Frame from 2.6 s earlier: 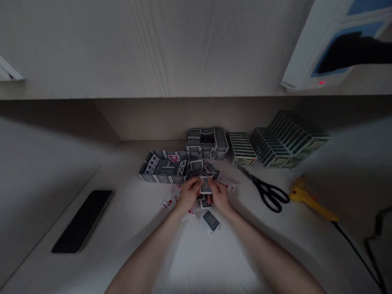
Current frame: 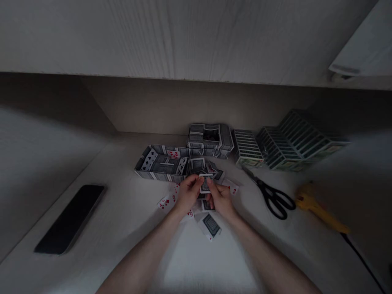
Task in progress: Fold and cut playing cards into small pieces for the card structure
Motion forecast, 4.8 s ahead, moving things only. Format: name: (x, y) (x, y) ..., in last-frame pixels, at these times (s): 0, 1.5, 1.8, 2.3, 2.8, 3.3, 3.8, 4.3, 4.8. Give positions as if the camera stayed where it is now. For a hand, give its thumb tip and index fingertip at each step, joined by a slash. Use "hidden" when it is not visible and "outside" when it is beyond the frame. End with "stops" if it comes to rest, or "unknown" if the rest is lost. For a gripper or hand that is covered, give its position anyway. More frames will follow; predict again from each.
folded blue-backed playing card: (206, 183) (207, 181) (212, 183) (210, 187) (208, 190) (207, 192) (208, 192) (207, 190) (211, 186)
left hand: (204, 179)/(202, 187) (205, 178)/(202, 186) (214, 188)/(210, 193) (206, 180)/(207, 189) (207, 182)/(206, 192) (207, 181)/(206, 189) (209, 181)/(205, 189) (205, 179)/(204, 186) (201, 177)/(202, 195)
right hand: (209, 180)/(209, 199) (212, 182)/(212, 196) (220, 178)/(220, 188) (214, 180)/(214, 189) (211, 182)/(212, 192) (209, 183)/(210, 191) (210, 182)/(213, 189) (211, 181)/(216, 192) (218, 177)/(217, 185)

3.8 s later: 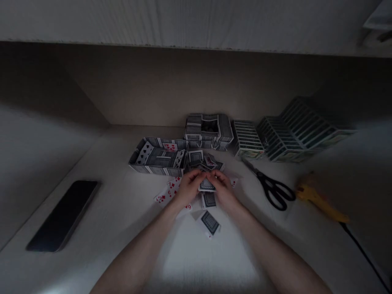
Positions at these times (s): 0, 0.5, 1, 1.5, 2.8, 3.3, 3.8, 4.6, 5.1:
red diamonds playing card with blue back: hidden hidden hidden hidden (187, 194) (194, 192) (205, 175) (204, 179) (204, 180)
left hand: (207, 174)/(204, 182) (204, 172)/(202, 179) (199, 169)/(200, 188) (199, 183)/(198, 187) (188, 208)/(185, 185) (194, 211)/(195, 181) (205, 190)/(201, 173) (203, 178)/(197, 181) (201, 175)/(197, 181)
right hand: (208, 175)/(212, 181) (209, 174)/(215, 185) (217, 170)/(215, 178) unknown

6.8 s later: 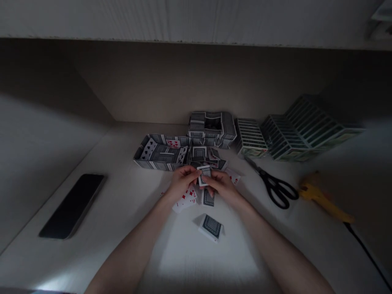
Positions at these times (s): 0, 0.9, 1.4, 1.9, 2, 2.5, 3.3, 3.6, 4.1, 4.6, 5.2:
right hand: (204, 177)/(203, 185) (203, 178)/(201, 183) (204, 178)/(201, 183) (203, 177)/(202, 183) (203, 177)/(202, 183) (204, 175)/(203, 183) (206, 172)/(204, 183) (209, 170)/(207, 180) (207, 172)/(209, 177) (208, 171)/(211, 177) (212, 167)/(209, 176)

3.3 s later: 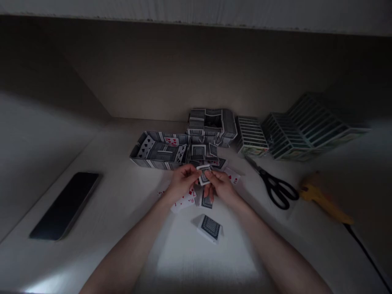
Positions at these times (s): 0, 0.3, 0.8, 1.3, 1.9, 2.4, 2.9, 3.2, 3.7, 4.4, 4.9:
red diamonds playing card with blue back: (204, 175) (205, 176) (205, 177) (206, 178) (208, 179) (209, 180) (207, 172) (207, 169) (205, 173) (207, 184) (204, 185)
left hand: (202, 171)/(196, 177) (202, 172)/(196, 178) (204, 172)/(197, 179) (204, 173)/(197, 179) (205, 174)/(198, 181) (207, 177)/(199, 182) (201, 170)/(199, 171) (198, 168)/(202, 171) (205, 171)/(202, 169) (205, 174)/(198, 185) (202, 176)/(195, 187)
right hand: (205, 172)/(203, 183) (208, 170)/(206, 180) (207, 171)/(208, 177) (207, 171)/(210, 176) (211, 166)/(208, 176) (210, 168)/(210, 179) (214, 166)/(212, 172) (215, 166)/(214, 165) (209, 170)/(209, 170) (209, 170)/(212, 187) (205, 173)/(208, 187)

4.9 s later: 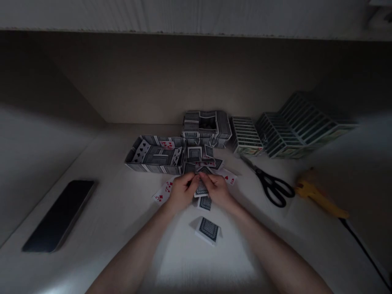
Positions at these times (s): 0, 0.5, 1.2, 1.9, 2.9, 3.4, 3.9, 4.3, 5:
red diamonds playing card with blue back: (201, 187) (201, 183) (200, 181) (200, 179) (199, 177) (195, 180) (196, 182) (199, 180) (202, 185)
left hand: (198, 178)/(192, 189) (198, 176)/(192, 188) (198, 173)/(192, 185) (195, 173)/(190, 184) (194, 171)/(191, 183) (201, 175)/(197, 179) (198, 173)/(194, 183) (195, 170)/(192, 181) (200, 180)/(198, 187)
right hand: (201, 174)/(205, 189) (204, 173)/(207, 188) (203, 174)/(204, 186) (201, 175)/(207, 189) (200, 178)/(210, 190) (197, 186)/(207, 194) (197, 186)/(206, 195) (202, 176)/(205, 184) (203, 176)/(204, 181)

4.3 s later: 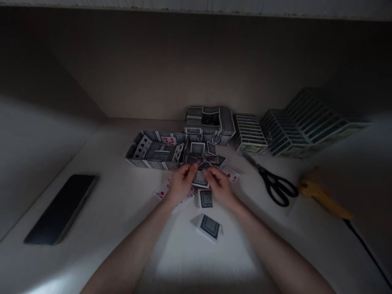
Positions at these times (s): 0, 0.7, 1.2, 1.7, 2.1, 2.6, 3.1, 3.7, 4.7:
left hand: (197, 167)/(193, 178) (202, 177)/(199, 184) (202, 176)/(198, 185) (197, 171)/(191, 185) (194, 173)/(190, 187) (191, 183)/(186, 186) (179, 200)/(169, 180) (180, 198)/(178, 183) (189, 194)/(188, 180)
right hand: (205, 173)/(206, 182) (205, 173)/(206, 178) (209, 167)/(210, 178) (207, 168)/(211, 181) (219, 159)/(213, 165) (203, 171)/(204, 184) (202, 172)/(203, 185) (201, 173)/(201, 185) (195, 179)/(195, 181)

